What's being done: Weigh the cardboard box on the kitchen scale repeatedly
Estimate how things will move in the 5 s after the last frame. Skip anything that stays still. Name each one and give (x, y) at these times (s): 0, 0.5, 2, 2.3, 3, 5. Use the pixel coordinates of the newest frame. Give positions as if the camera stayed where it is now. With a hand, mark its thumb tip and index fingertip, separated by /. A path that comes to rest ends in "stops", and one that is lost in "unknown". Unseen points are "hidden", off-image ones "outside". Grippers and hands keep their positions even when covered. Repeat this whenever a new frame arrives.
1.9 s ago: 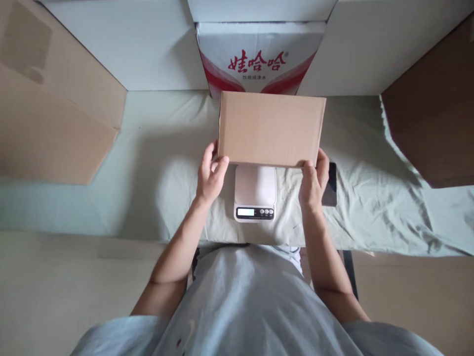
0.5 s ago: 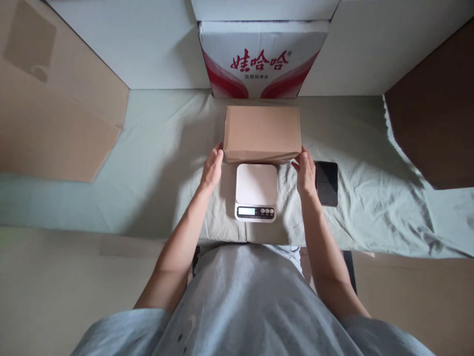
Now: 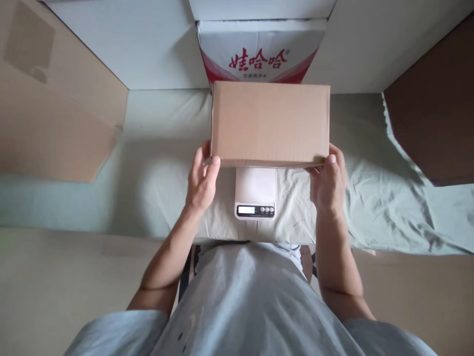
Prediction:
small brown cardboard box: (270, 125) (264, 171) (265, 171) (271, 133) (263, 132) (263, 170)
left hand: (218, 157)/(215, 140) (219, 197)/(218, 182) (221, 197)/(217, 178) (223, 164)/(217, 144) (226, 141)/(222, 135) (217, 198)/(218, 184)

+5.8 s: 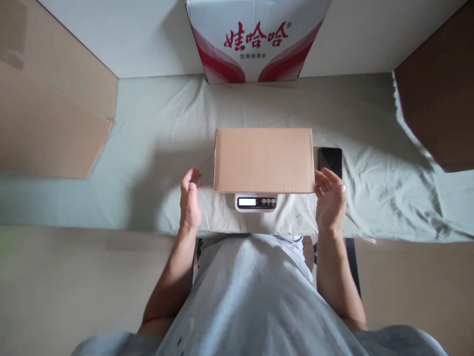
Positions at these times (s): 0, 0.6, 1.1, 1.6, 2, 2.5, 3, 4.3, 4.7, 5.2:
small brown cardboard box: (264, 160) (264, 160) (276, 113) (263, 117) (263, 124) (263, 124) (263, 118) (264, 161) stops
left hand: (190, 184)/(193, 170) (207, 185)/(214, 169) (214, 142)/(214, 124) (219, 126)/(221, 119) (214, 133)/(214, 128) (188, 140)/(189, 136) (226, 131)/(224, 121) (202, 180)/(198, 164) unknown
right hand: (342, 185)/(324, 171) (320, 189)/(312, 170) (330, 147)/(326, 130) (304, 132)/(302, 123) (313, 139)/(313, 128) (331, 149)/(331, 140) (309, 133)/(301, 124) (341, 186)/(321, 172) (349, 184)/(330, 170) (328, 186)/(316, 171)

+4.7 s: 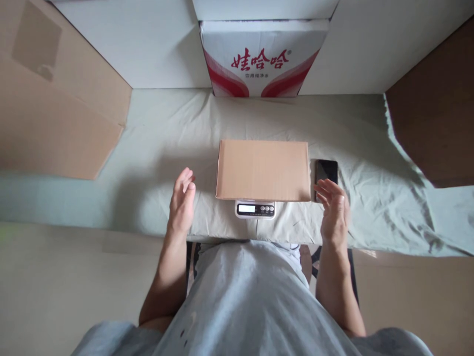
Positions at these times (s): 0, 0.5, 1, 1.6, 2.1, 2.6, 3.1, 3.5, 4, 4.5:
small brown cardboard box: (264, 170) (264, 170) (272, 121) (262, 132) (262, 132) (262, 132) (263, 131) (272, 137) (260, 170) (262, 172)
right hand: (341, 195)/(325, 182) (322, 196)/(312, 182) (323, 152)/(319, 134) (298, 146)/(296, 138) (305, 163)/(302, 158) (301, 164)/(300, 160) (298, 144)/(296, 132) unknown

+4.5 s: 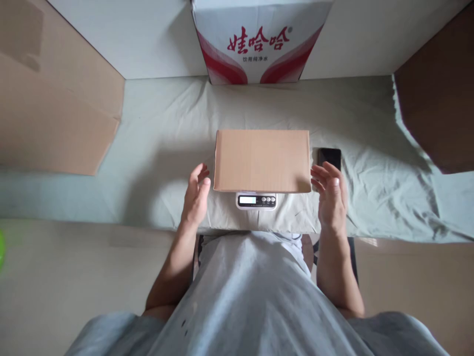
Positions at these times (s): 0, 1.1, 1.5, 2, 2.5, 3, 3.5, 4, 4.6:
small brown cardboard box: (262, 161) (269, 142) (271, 105) (262, 120) (263, 120) (263, 120) (266, 116) (265, 154) (263, 159)
left hand: (207, 178)/(204, 164) (222, 173)/(218, 158) (224, 129)/(222, 118) (225, 131)/(226, 127) (214, 144)/(218, 146) (216, 144)/(219, 148) (220, 127)/(228, 130) (211, 179)/(216, 168) (205, 181)/(210, 170)

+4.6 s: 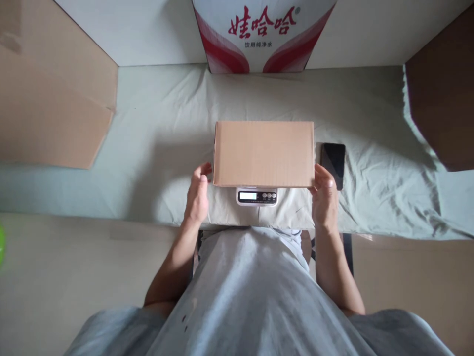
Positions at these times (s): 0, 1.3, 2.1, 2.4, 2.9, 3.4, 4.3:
small brown cardboard box: (264, 154) (272, 146) (263, 112) (263, 113) (263, 113) (264, 113) (266, 156)
left hand: (205, 176)/(209, 164) (219, 176)/(218, 162) (226, 125)/(226, 122) (217, 135)/(218, 130) (216, 149)/(215, 145) (218, 130)/(220, 123) (219, 182)/(217, 170)

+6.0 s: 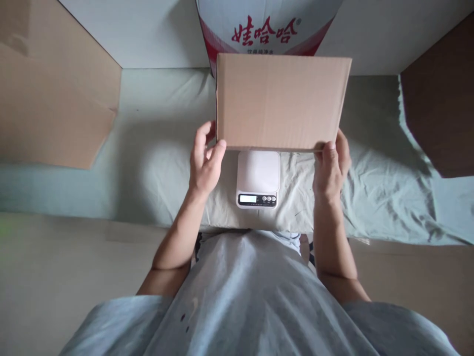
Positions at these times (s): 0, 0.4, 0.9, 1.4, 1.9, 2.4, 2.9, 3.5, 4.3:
small brown cardboard box: (281, 103) (268, 110) (267, 117) (267, 117) (276, 109) (267, 157) (267, 157) (267, 157) (285, 101)
left hand: (226, 139)/(219, 121) (230, 124)/(225, 119) (217, 138)/(218, 133) (218, 143)/(219, 139) (223, 132)/(223, 121) (220, 181)/(218, 167) (209, 181)/(208, 164) (202, 180)/(201, 164) (233, 127)/(229, 112)
right hand: (332, 144)/(325, 126) (309, 129)/(302, 119) (309, 142)/(303, 136) (310, 142)/(303, 137) (324, 141)/(317, 128) (311, 188)/(309, 172) (322, 187)/(315, 171) (331, 185)/(323, 170) (331, 138)/(331, 117)

